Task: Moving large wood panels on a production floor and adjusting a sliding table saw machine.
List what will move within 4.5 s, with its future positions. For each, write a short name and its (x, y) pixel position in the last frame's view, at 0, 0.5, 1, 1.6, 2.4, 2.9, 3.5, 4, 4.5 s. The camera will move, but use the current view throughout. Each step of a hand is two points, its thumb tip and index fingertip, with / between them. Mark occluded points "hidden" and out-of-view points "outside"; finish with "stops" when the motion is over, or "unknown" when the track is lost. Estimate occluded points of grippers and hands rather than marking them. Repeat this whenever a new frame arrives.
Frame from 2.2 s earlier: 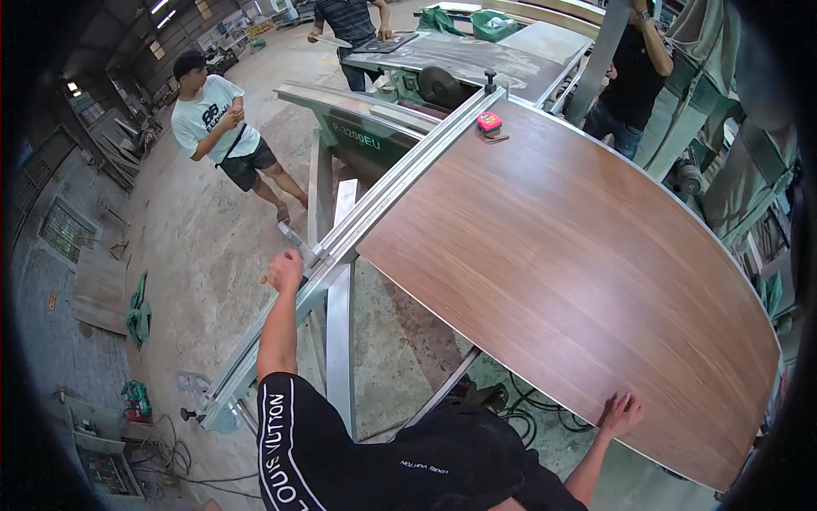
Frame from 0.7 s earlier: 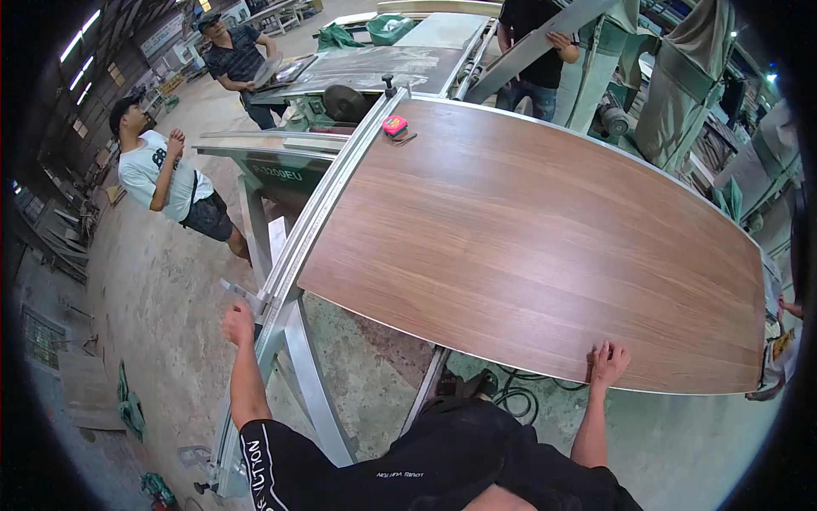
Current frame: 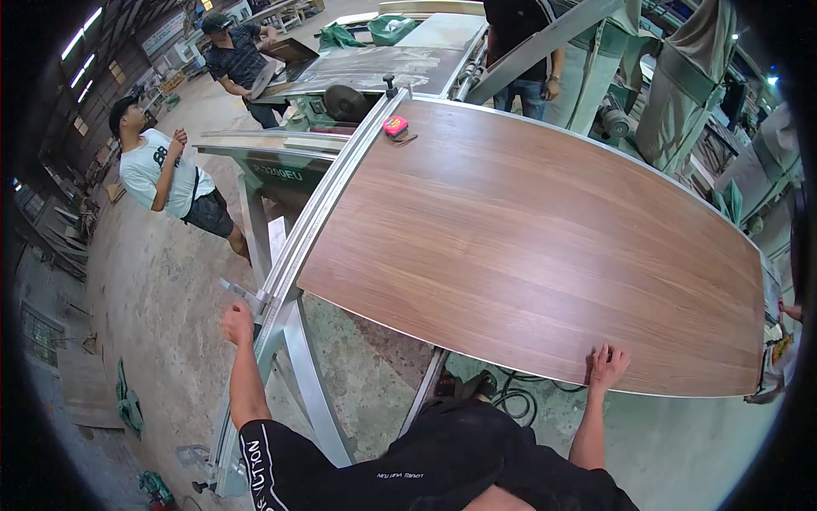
right hand: (606, 347)/(610, 348) (606, 348)/(610, 347) (606, 346)/(611, 347) (606, 345)/(611, 347) (607, 345)/(611, 347) (608, 346)/(611, 345) (608, 343)/(614, 342) (616, 345)/(624, 338) (620, 342)/(633, 335)

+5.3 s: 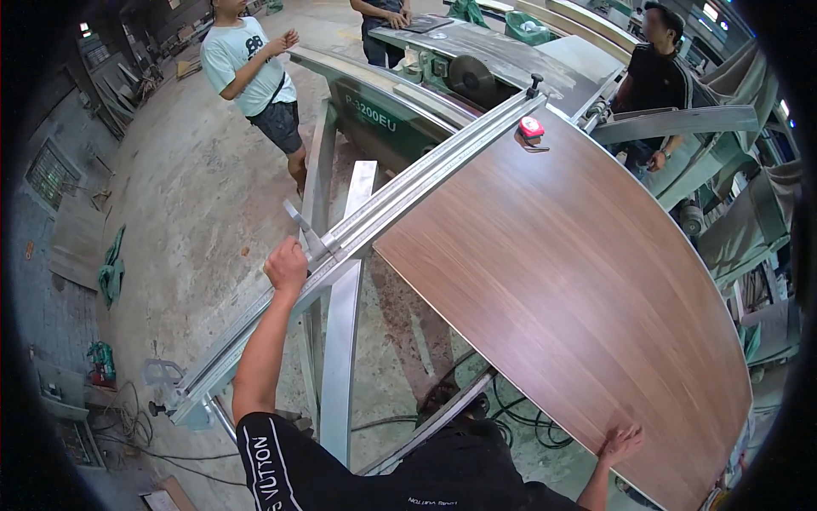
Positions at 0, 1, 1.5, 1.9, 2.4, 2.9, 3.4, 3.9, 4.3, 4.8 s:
left hand: (293, 246)/(296, 247) (288, 241)/(281, 229) stops

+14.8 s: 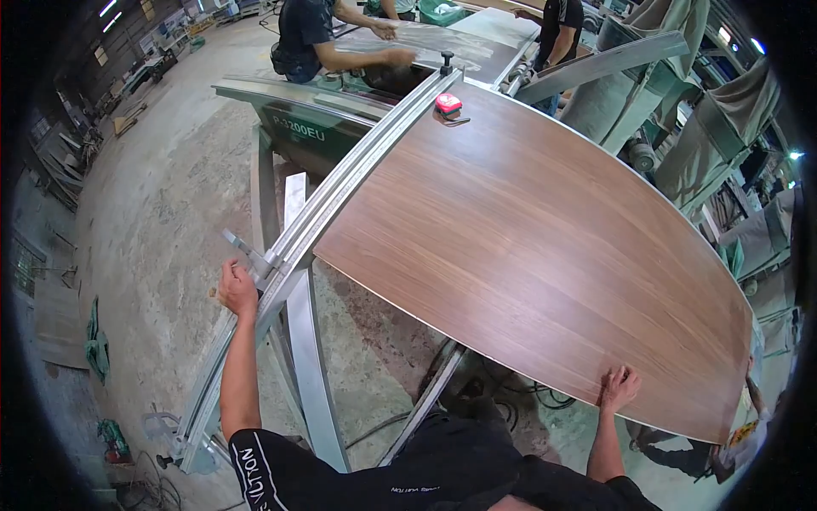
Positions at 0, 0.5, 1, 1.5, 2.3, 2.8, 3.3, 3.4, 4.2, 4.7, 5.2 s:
right hand: (622, 368)/(628, 369) (621, 369)/(627, 368) (605, 364)/(616, 363) (608, 361)/(619, 362) (616, 358)/(626, 360) (614, 359)/(627, 350) (611, 361)/(627, 351) (616, 355)/(627, 354) (619, 362)/(628, 359) stops

